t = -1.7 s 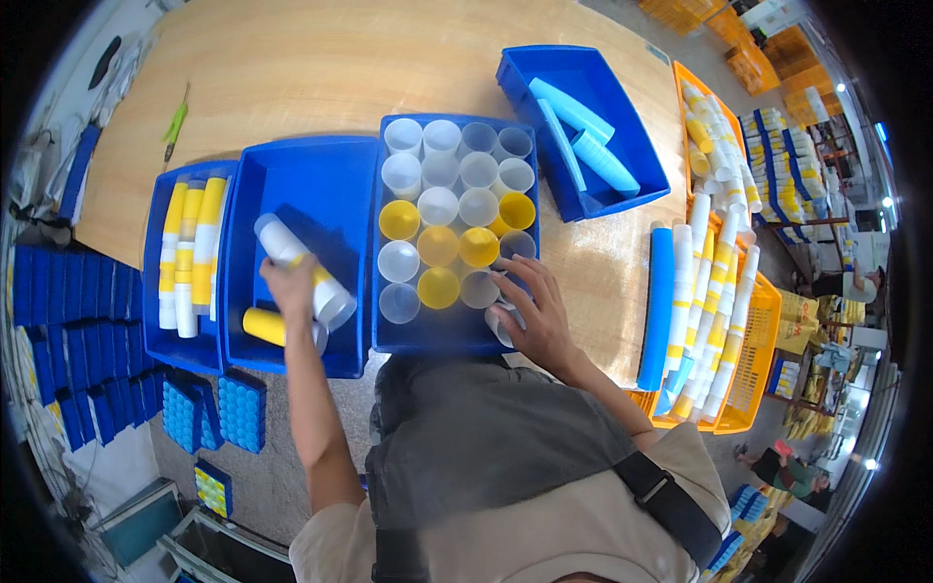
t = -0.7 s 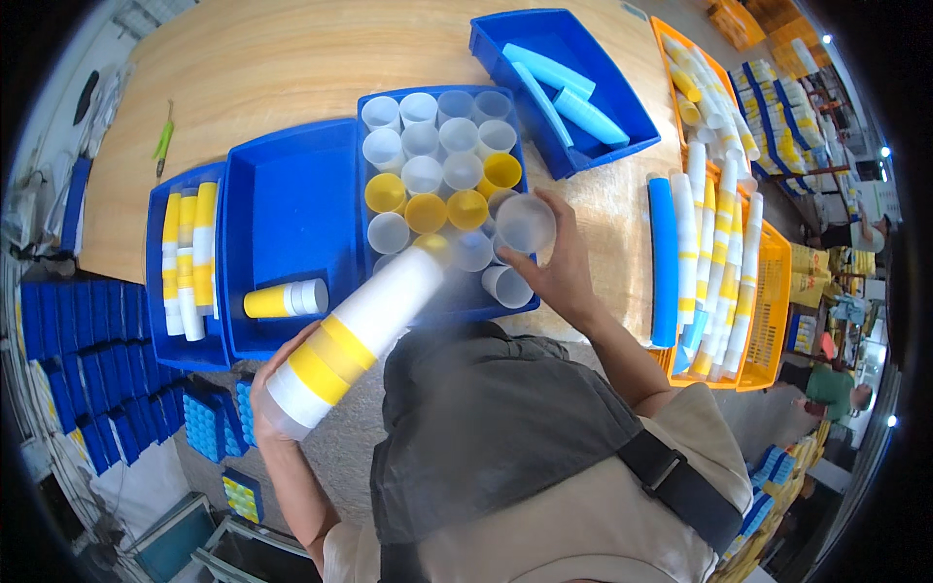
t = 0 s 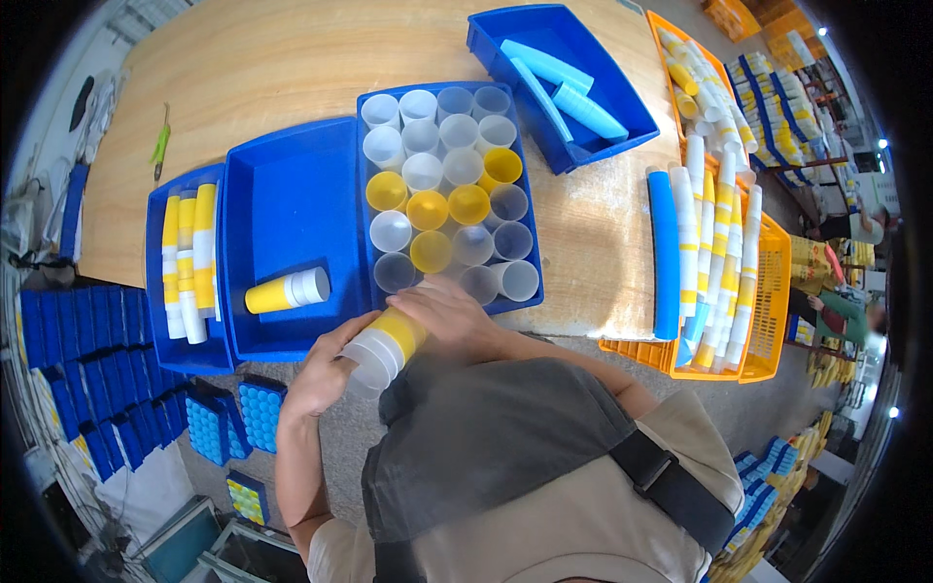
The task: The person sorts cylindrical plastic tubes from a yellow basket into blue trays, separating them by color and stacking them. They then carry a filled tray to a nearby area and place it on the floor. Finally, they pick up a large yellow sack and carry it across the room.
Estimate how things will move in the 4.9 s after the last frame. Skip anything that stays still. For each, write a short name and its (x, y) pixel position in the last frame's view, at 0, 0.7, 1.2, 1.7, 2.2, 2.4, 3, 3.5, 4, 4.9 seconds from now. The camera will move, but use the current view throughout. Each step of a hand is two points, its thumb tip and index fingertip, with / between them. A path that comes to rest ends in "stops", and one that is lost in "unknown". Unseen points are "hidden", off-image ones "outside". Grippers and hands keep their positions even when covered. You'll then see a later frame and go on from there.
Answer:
white and yellow tube stack: (391, 338) (271, 353) (257, 256) (192, 229) (199, 233) (207, 238) hidden hidden hidden hidden
short yellow and white tube stack: (287, 291) (287, 291) (287, 291) (287, 291) (287, 291) (287, 291) (287, 291) (296, 250) (248, 250) hidden
white tube stack with yellow band: hidden hidden (204, 227) (204, 227) (204, 227) (204, 227) (204, 227) (204, 227) (204, 227) (230, 251)
left hand: (358, 361)/(376, 318) (255, 384)/(243, 357) (246, 301)/(238, 268) (204, 242)/(206, 219) (193, 250)/(195, 231) (207, 238)/(212, 219) (244, 186)/(250, 172) (262, 295)/(254, 246) (209, 264)/(211, 241) (224, 234)/(222, 212)
right hand: (415, 339)/(403, 292) (402, 305)/(392, 249) (292, 190)/(284, 210) (271, 180)/(268, 173) (254, 173)/(255, 178) (270, 188)/(262, 201) (300, 236)/(309, 224) (299, 224)/(294, 233) (249, 214)/(260, 219) (273, 217)/(281, 210)

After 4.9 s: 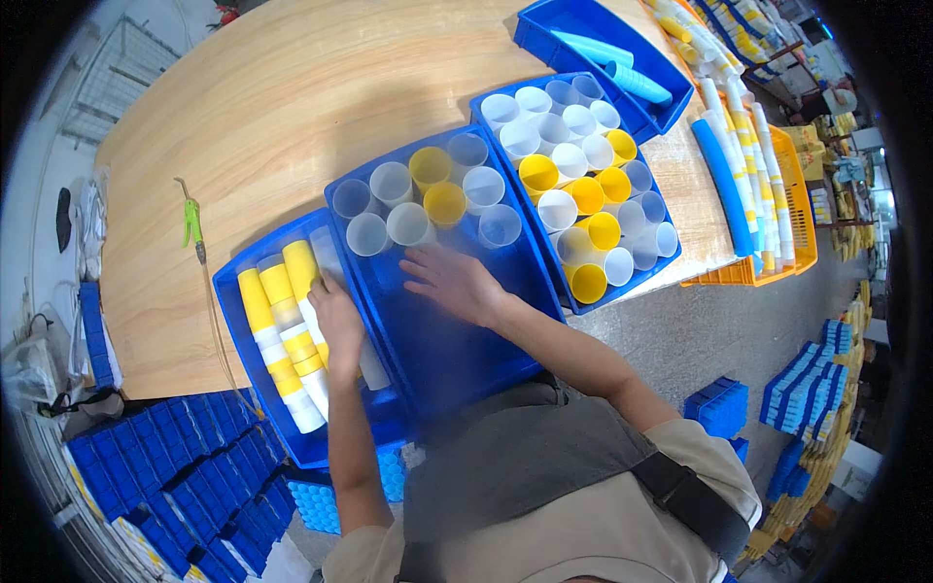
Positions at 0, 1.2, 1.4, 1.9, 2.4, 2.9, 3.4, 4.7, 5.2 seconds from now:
white tube stack with yellow band: (350, 309) (360, 341) (369, 344) (390, 428) (400, 408) (413, 414) (439, 406) (458, 418) hidden
left hand: (334, 293)/(320, 269) (402, 397)/(376, 390) (409, 405)/(378, 380) (367, 382)/(411, 374) (379, 372)/(420, 373) (386, 391)/(426, 391) (417, 390)/(444, 388) (444, 419)/(460, 401) (361, 333)/(361, 329)
right hand: (441, 247)/(418, 242) (325, 284)/(314, 267) (329, 263)/(334, 251) (427, 313)/(399, 318) (422, 312)/(405, 323) (430, 318)/(407, 336) (478, 310)/(444, 317) (499, 328)/(474, 327) (521, 353)/(500, 355)

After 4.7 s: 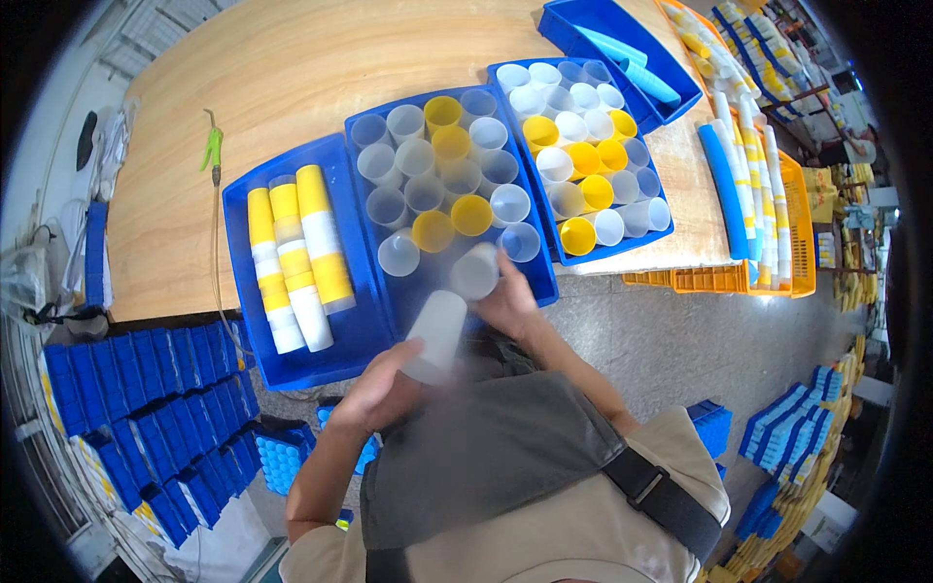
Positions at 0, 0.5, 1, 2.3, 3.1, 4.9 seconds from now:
yellow and white tube stack: (324, 238) (324, 238) (320, 264) (377, 408) (394, 410) (321, 274)
left hand: (420, 330)/(439, 329) (355, 254)/(355, 252) (312, 232)/(318, 229) (373, 363)/(398, 360) (391, 380)/(405, 354) (405, 317)/(397, 316)
right hand: (487, 261)/(463, 267) (505, 287)/(486, 300) (479, 287)/(463, 286) (453, 294)/(446, 273) (450, 358)/(418, 328) (626, 153)/(645, 149)

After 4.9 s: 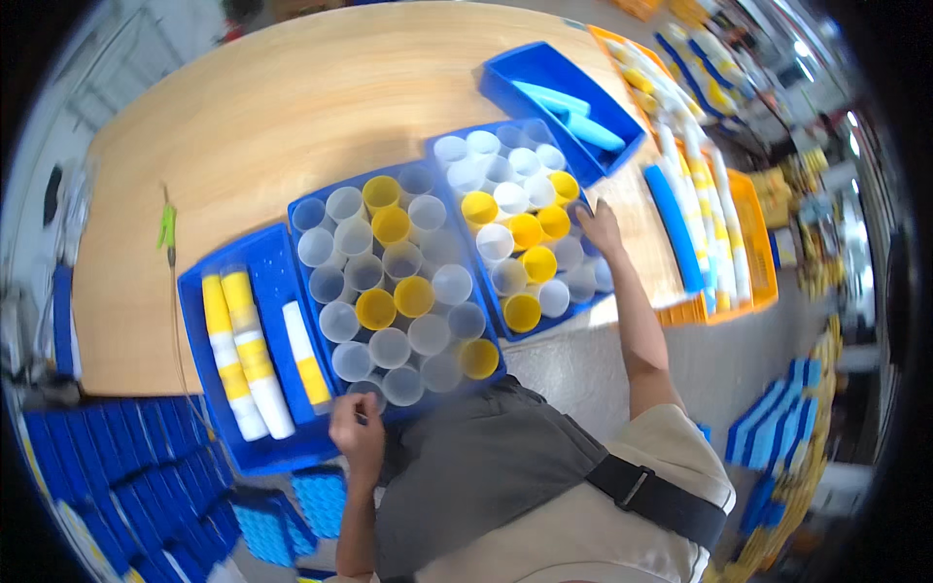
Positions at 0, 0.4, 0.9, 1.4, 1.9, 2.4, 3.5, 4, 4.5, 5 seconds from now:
blue plastic tray: (520, 224) (528, 217) (448, 221) (440, 246) (279, 443) (150, 554) hidden hidden hidden hidden
blue plastic tray: (394, 289) (389, 294) (385, 285) (411, 285) (253, 391) (169, 560) hidden hidden hidden hidden
blue plastic tray: (258, 350) (258, 350) (258, 350) (258, 350) (258, 350) (258, 350) (258, 350) (258, 350) (255, 337) (274, 309)
blue tray with light blue tubes: (563, 112) (563, 112) (563, 112) (563, 112) (563, 112) (563, 112) (563, 112) (563, 112) (563, 112) (513, 158)
yellow plastic tube: (522, 312) (529, 314) (502, 345) (502, 383) outside outside hidden hidden hidden hidden
left hand: (371, 399)/(363, 398) (376, 377)/(340, 360) (397, 340)/(397, 322) (431, 312)/(389, 311) outside/(233, 527) outside (270, 560)/(270, 556) (219, 497)/(205, 479) (227, 420)/(211, 405) (251, 397)/(225, 380)
right hand: (575, 210)/(594, 203) (587, 207)/(581, 205) (528, 181)/(521, 186) (458, 222)/(458, 227) (325, 411)/(332, 387) (91, 493)/(102, 488) (139, 499)/(144, 495) (283, 512)/(285, 496) (512, 233)/(524, 219) (518, 214)/(517, 207)

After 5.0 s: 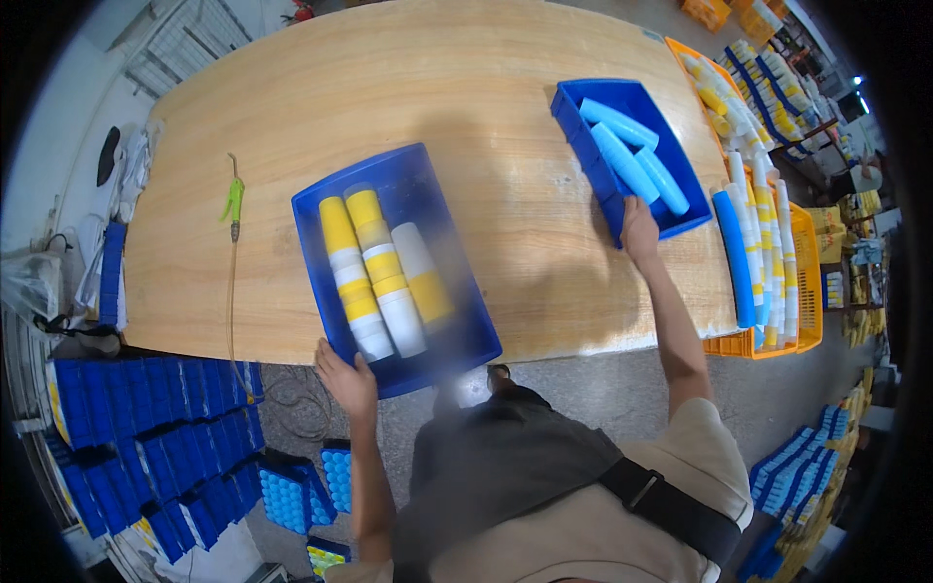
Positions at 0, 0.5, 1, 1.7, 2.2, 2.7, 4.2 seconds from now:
blue plastic tray: (395, 270) (398, 262) (398, 262) (398, 262) (398, 262) (398, 262) (313, 309)
blue tray with light blue tubes: (630, 160) (616, 203) stops
yellow and white tube stack: (423, 275) (441, 241) (460, 210) (456, 205) (426, 335) (442, 281) hidden
yellow and white striped tube stack: (383, 271) (408, 241) (411, 227) (541, 300) (557, 379) (554, 358) hidden
yellow and white banded tube stack: (351, 280) (351, 280) (351, 280) (358, 257) (306, 218) (327, 191) hidden
left hand: (350, 357)/(326, 337) (442, 298)/(397, 265) (414, 287)/(385, 243) (376, 236)/(343, 208) (273, 178)/(265, 180) (332, 175)/(299, 174) (315, 361)/(319, 340)
right hand: (629, 212)/(628, 205) (440, 267)/(449, 231) (484, 255)/(502, 201) (566, 357)/(571, 309) (587, 415)/(584, 368) (579, 404)/(583, 357) (345, 384)/(301, 381)

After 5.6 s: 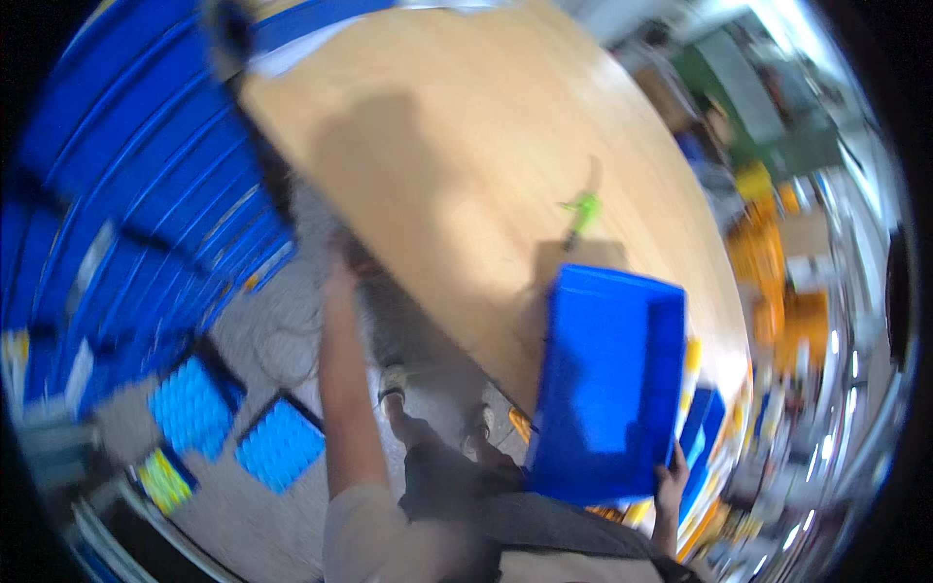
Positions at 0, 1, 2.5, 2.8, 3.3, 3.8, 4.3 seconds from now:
blue plastic tray: (609, 386) (612, 390) (658, 414) stops
light blue tube stack: (722, 453) (722, 453) (706, 478) (699, 491) (711, 495) (699, 497) (709, 532)
left hand: (323, 234)/(330, 240) (582, 389)/(595, 359) (698, 466)/(686, 460) (701, 475)/(688, 482) (701, 481)/(690, 481) (692, 488)/(682, 485) (685, 545)/(672, 522)
right hand: (659, 467)/(668, 435) (622, 490)/(644, 485) (702, 467)/(696, 455) (705, 447)/(692, 442) (701, 457)/(685, 454) (697, 471)/(678, 465) (692, 437)/(674, 438)

